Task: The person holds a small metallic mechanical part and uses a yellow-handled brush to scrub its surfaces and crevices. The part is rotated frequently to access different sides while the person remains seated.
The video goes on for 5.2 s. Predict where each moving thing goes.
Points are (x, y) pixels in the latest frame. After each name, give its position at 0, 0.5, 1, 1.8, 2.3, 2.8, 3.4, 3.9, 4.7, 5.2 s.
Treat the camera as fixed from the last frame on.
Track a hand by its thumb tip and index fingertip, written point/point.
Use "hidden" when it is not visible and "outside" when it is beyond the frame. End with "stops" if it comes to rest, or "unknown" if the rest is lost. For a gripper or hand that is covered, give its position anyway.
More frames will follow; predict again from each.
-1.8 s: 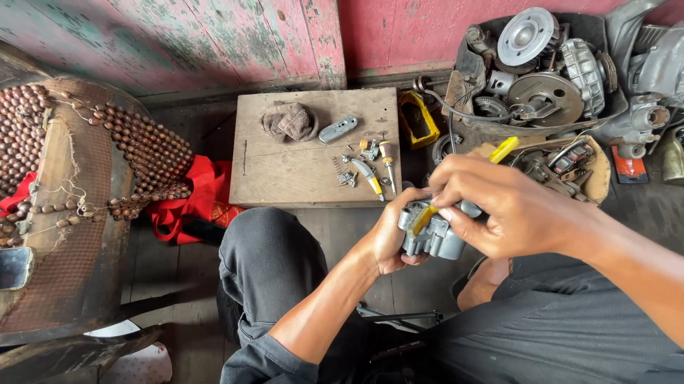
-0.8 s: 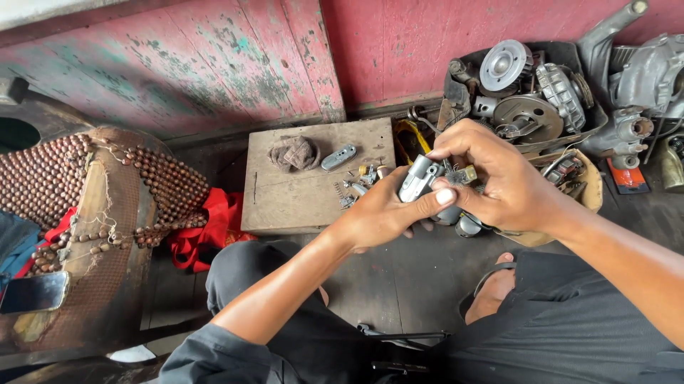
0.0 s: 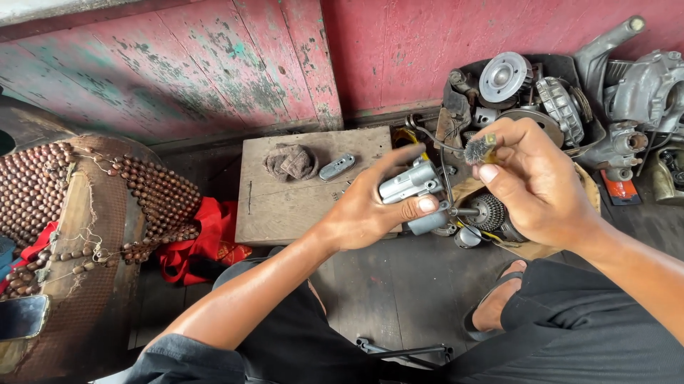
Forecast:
yellow-handled brush: (486, 151) (481, 161) (471, 170) (457, 190) (468, 169) (497, 158) (479, 163) (463, 178) (453, 182) (484, 146)
left hand: (430, 204)/(424, 149) (433, 206)/(433, 167) (434, 206)/(423, 173) (429, 206)/(420, 184) (426, 205)/(413, 188) (428, 196)/(408, 177) (427, 198)/(408, 173) (428, 195)/(408, 173) (431, 201)/(398, 176) (427, 201)/(409, 180)
right hand: (485, 168)/(478, 144) (479, 173)/(481, 157) (466, 182)/(467, 170) (452, 197)/(461, 190) (462, 182)/(477, 174) (483, 165)/(484, 166) (479, 164)/(479, 162) (464, 179)/(463, 173) (464, 183)/(461, 187) (484, 151)/(487, 146)

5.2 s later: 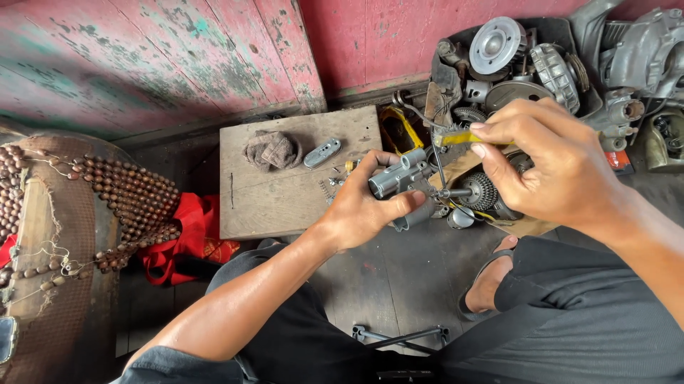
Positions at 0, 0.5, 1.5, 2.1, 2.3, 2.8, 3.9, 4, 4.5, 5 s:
yellow-handled brush: (479, 137) (450, 165) (507, 137) (512, 137) (508, 137) (490, 156) (503, 142) (473, 170) (473, 166) (499, 136)
left hand: (421, 196)/(401, 175) (423, 197)/(411, 178) (426, 212)/(412, 177) (417, 208)/(407, 184) (416, 205)/(404, 181) (421, 206)/(407, 179) (423, 218)/(396, 158) (427, 222)/(400, 158) (431, 220)/(400, 158) (430, 216)/(397, 158)
right hand: (479, 142)/(482, 136) (451, 176)/(446, 171) (481, 146)/(479, 142) (472, 148)/(474, 159) (474, 151)/(468, 152) (461, 171)/(454, 173) (472, 159)/(481, 163) (449, 190)/(445, 187) (442, 183)/(446, 188) (472, 156)/(473, 152)

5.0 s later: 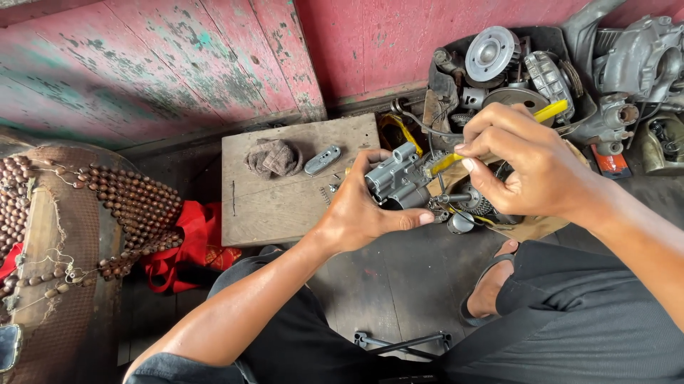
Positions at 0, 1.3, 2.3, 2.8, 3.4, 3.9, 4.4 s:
yellow-handled brush: (492, 140) (496, 141) (468, 158) (444, 170) (459, 173) (443, 180) (495, 150)
left hand: (427, 219)/(394, 163) (427, 218)/(387, 157) (429, 210)/(397, 154) (422, 204)/(392, 176) (419, 205)/(389, 172) (425, 214)/(397, 177) (424, 221)/(387, 181)
right hand: (467, 159)/(468, 156) (474, 156)/(471, 140) (454, 170)/(451, 163) (445, 181)/(445, 176) (447, 178)/(451, 173) (444, 186)/(452, 189) (478, 150)/(487, 140)

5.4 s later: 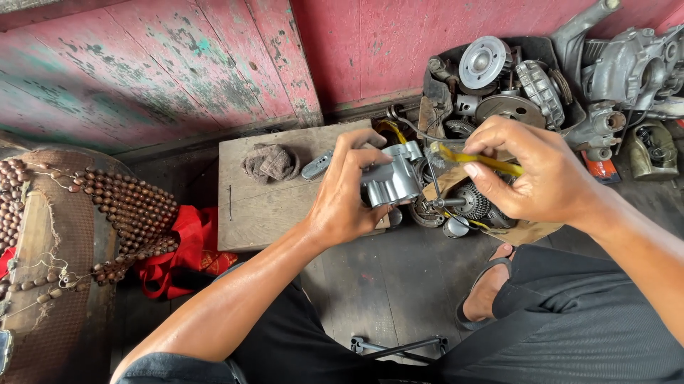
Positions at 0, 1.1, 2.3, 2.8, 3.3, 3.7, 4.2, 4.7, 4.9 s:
yellow-handled brush: (489, 163) (480, 164) (479, 176) (480, 175) (490, 163) (474, 181) (479, 182) (480, 173) (469, 166)
left hand: (394, 198)/(383, 156) (373, 210)/(394, 153) (385, 207)/(400, 153) (377, 211)/(399, 156) (378, 211)/(398, 154) (372, 205)/(393, 152) (390, 193)/(387, 144) (394, 200)/(385, 148) (414, 201)/(383, 138)
right hand: (468, 168)/(469, 154) (455, 170)/(471, 180) (442, 189)/(462, 199) (441, 186)/(464, 198) (455, 173)/(471, 184) (437, 190)/(456, 200) (445, 183)/(467, 197) (450, 175)/(459, 184) (452, 172)/(465, 174)

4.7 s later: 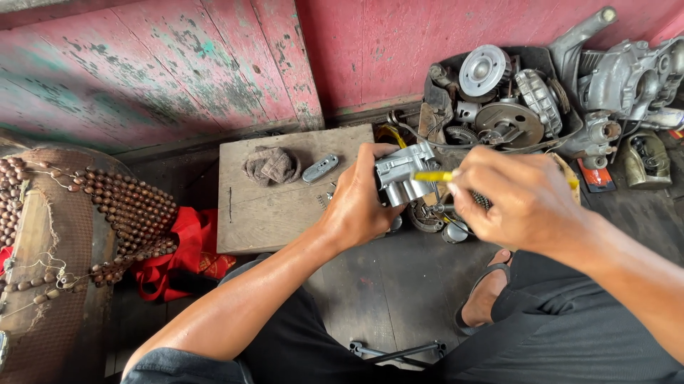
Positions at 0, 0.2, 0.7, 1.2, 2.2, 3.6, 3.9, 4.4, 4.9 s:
gray metal carburetor body: (405, 174) (401, 169) (407, 168) (404, 174) (403, 175) (400, 178) (402, 184) (398, 179) (400, 188)
yellow-handled brush: (486, 179) (476, 172) (486, 171) (451, 186) (465, 194) (461, 197) (459, 198) (461, 197) (456, 202)
left hand: (399, 205)/(391, 153) (420, 206)/(390, 144) (425, 208)/(393, 138) (428, 215)/(400, 127) (392, 161)/(398, 132) (383, 142)/(391, 165) (385, 147)/(395, 174) (383, 143)/(397, 166) (386, 145)/(409, 190)
right hand: (456, 181)/(465, 190) (459, 178)/(471, 179) (468, 173)/(473, 163) (449, 186)/(448, 181) (448, 191)/(444, 188) (448, 197)/(448, 196) (444, 197)/(444, 195) (445, 197)/(445, 195) (437, 202)/(439, 199)

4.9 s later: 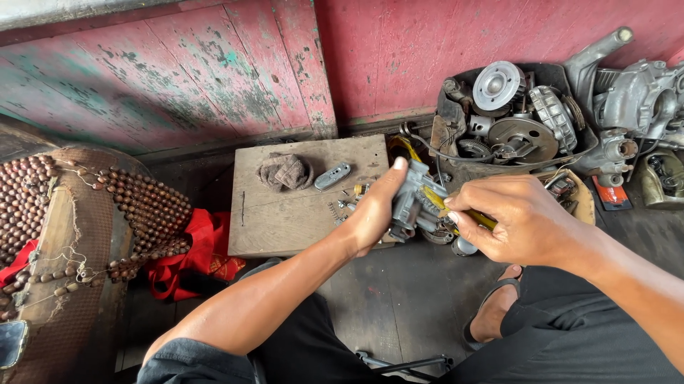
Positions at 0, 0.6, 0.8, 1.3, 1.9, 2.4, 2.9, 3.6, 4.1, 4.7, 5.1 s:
left hand: (402, 157)/(424, 202) (394, 154)/(417, 175) (409, 165)/(429, 200) (403, 164)/(424, 197) (402, 165)/(428, 198) (406, 167)/(426, 201) (398, 159)/(421, 186) (401, 162)/(420, 189) (400, 161)/(419, 187) (408, 166)/(423, 199) (411, 172)/(426, 198)

